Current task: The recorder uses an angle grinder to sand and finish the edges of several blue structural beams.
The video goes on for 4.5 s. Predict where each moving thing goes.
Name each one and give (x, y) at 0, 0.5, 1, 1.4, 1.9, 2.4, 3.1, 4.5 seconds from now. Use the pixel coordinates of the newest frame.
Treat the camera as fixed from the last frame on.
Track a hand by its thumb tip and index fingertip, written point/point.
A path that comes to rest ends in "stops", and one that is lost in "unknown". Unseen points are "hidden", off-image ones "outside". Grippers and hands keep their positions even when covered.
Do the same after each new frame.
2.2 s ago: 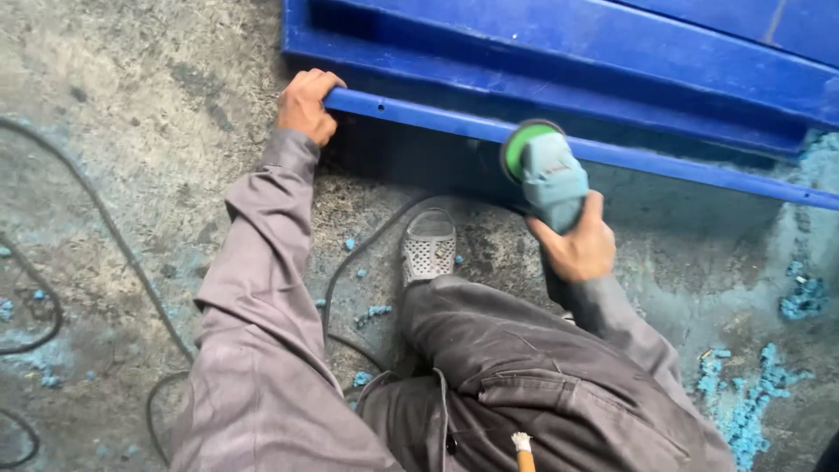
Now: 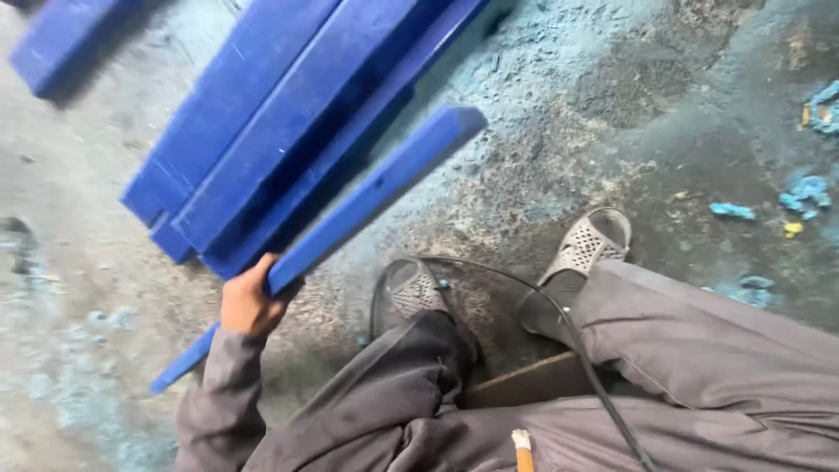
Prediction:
angle grinder with green disc: hidden hidden (697, 135) (581, 182) (575, 184) (571, 184) outside outside
tapered blue beam with holes: (321, 240) (322, 244) (319, 251) (306, 260) (307, 250) (306, 252) (423, 222) (607, 249)
left hand: (305, 278)/(287, 261) (288, 295)/(268, 279) (286, 296)/(270, 279) (279, 295)/(258, 277) (272, 291)/(254, 274) (277, 290)/(258, 271) (392, 232)/(396, 220) (482, 285)/(539, 233)

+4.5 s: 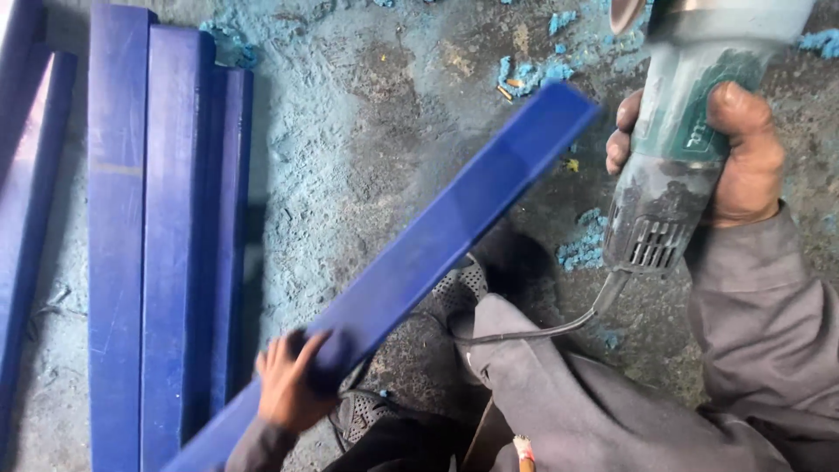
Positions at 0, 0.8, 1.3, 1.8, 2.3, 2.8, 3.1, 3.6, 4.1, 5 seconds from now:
angle grinder with green disc: (692, 111) (511, 106) (424, 129) (368, 208) (351, 230) (357, 241) (356, 264) (372, 268) (322, 309) (300, 307)
tapered blue beam with holes: (387, 288) (363, 104) stops
tapered blue beam with holes: (174, 262) (162, 323) (176, 321) (200, 346) (218, 452) (194, 469) (166, 468) outside outside (190, 463)
left hand: (333, 398)/(326, 329) (211, 403)/(146, 406) (229, 383)/(158, 389) (266, 406)/(199, 400) (291, 425)/(223, 424) (275, 402)/(204, 381) outside/(209, 423) outside/(242, 433) outside/(226, 433) outside/(240, 423)
right hand: (726, 104)/(648, 107) (529, 95)/(507, 123) (431, 171)/(445, 131) (366, 238)/(363, 179) (350, 262)/(345, 198) (362, 275)/(351, 215) (374, 303)/(353, 244) (380, 296)/(366, 244) (338, 347)/(317, 288) (310, 345)/(298, 290)

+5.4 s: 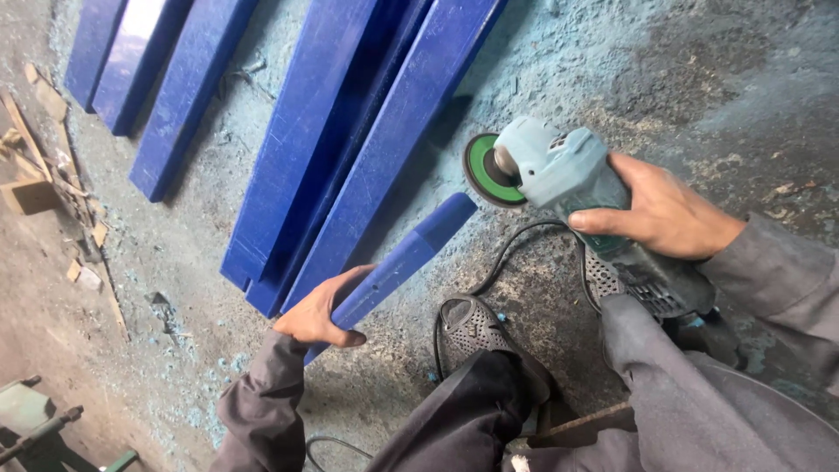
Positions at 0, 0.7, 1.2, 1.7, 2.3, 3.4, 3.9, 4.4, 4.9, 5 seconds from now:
angle grinder with green disc: (583, 194) (681, 190) (625, 210) (502, 208) (435, 209) (520, 77) (442, 215) (536, 44) (542, 175) (526, 171)
tapered blue beam with holes: (374, 288) (382, 280) (365, 310) (398, 291) (401, 285) (405, 283) (408, 280) (407, 288) (377, 286) (377, 286)
left hand: (359, 342)/(380, 267) (422, 271)/(421, 225) (371, 330)/(352, 304) (396, 302)/(392, 294) (402, 306)/(394, 293) (402, 301)/(396, 292) (409, 303)/(399, 287) (409, 310)/(396, 288) (470, 386)/(456, 375) (471, 386)/(460, 374)
right hand: (581, 226)/(578, 165) (663, 225)/(672, 163) (612, 250)/(623, 184) (504, 247)/(520, 190) (461, 241)/(459, 191) (519, 131)/(543, 62) (470, 247)/(470, 188) (536, 96)/(560, 10) (535, 212)/(553, 148) (530, 212)/(548, 163)

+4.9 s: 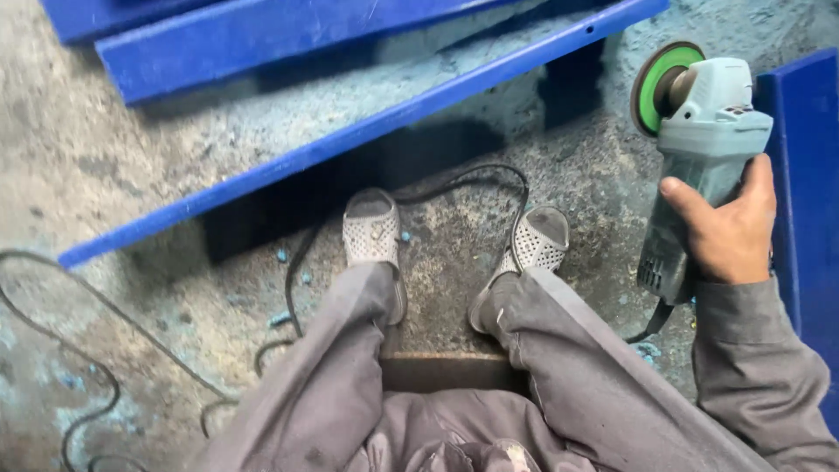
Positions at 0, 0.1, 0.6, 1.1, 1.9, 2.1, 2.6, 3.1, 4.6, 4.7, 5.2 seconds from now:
angle grinder with green disc: (697, 164) (678, 150) (646, 157) (681, 164) (636, 127) (648, 106) (523, 114) (365, 148) (303, 172) (313, 168) (502, 123)
tapered blue beam with holes: (374, 127) (374, 127) (374, 127) (374, 127) (362, 135) (357, 139) (349, 136) (380, 115) (377, 112) (376, 111) (359, 124)
left hand: (358, 285)/(350, 268) (358, 286)/(352, 269) (355, 283)/(358, 272) (360, 250)/(375, 259) (244, 200)/(244, 176) (247, 208)/(248, 181) (246, 201)/(244, 175) (248, 184)/(240, 170) (246, 182)/(237, 169) (246, 184)/(238, 171) (241, 194)/(234, 180)
right hand: (669, 186)/(717, 152) (646, 182)/(697, 159) (607, 192)/(673, 154) (635, 208)/(699, 151) (603, 169)/(663, 131) (613, 142)/(680, 112) (507, 158)/(555, 105) (377, 194)/(395, 136) (331, 209)/(327, 147) (343, 211)/(338, 150) (491, 173)/(537, 124)

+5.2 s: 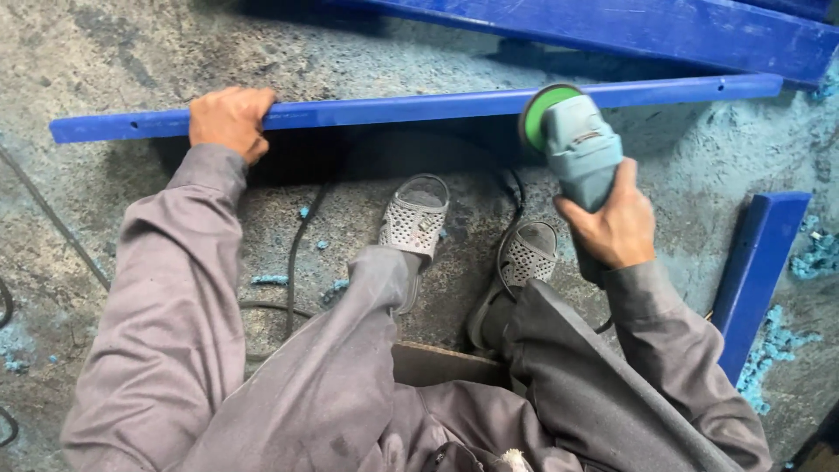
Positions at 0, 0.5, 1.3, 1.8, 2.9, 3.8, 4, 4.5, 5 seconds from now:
angle grinder with green disc: (581, 160) (563, 149) (749, 183) (838, 317) (680, 168) (382, 53) (421, 67) (379, 63) (583, 147)
tapered blue beam with holes: (419, 108) (436, 113) (456, 119) (533, 126) (600, 92) (582, 106) (581, 105) (584, 107) (581, 89)
left hand: (261, 131)/(263, 113) (246, 148)/(259, 122) (291, 164)/(302, 128) (515, 148)/(526, 120) (313, 67)/(327, 16) (322, 55)/(339, 1) (317, 56)/(344, 15) (336, 39)/(341, 9) (314, 47)/(333, 12)
right hand: (557, 200)/(609, 172) (545, 198)/(598, 165) (712, 197)/(766, 195) (818, 316)/outside (650, 191)/(706, 172) (386, 108)/(418, 39) (430, 129)/(465, 64) (391, 122)/(420, 57) (560, 187)/(610, 149)

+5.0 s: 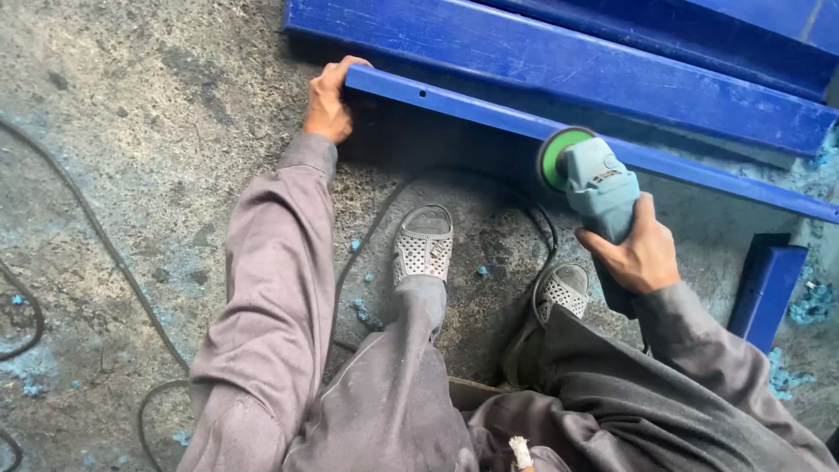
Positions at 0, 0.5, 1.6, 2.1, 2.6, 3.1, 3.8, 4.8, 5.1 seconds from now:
angle grinder with green disc: (600, 197) (510, 142) (745, 331) (756, 329) (731, 312) (748, 310) (759, 305) (709, 311) (700, 304)
tapered blue beam with holes: (596, 144) (596, 145) (588, 178) (411, 157) outside (491, 82) (350, 148) (491, 184) (490, 173)
left hand: (348, 100)/(370, 71) (342, 101)/(369, 74) (479, 181)/(502, 153) (444, 168)/(467, 131) (483, 135)/(500, 49) outside (175, 134)/(98, 114) (462, 208)/(493, 151) (482, 185)/(514, 143)
right hand: (580, 233)/(625, 199) (503, 192)/(545, 145) (726, 339)/(747, 326) (744, 337)/(758, 317) (720, 319)/(737, 303) (740, 314)/(749, 300) (747, 318)/(763, 298) (709, 332)/(708, 293) (699, 322)/(699, 286)

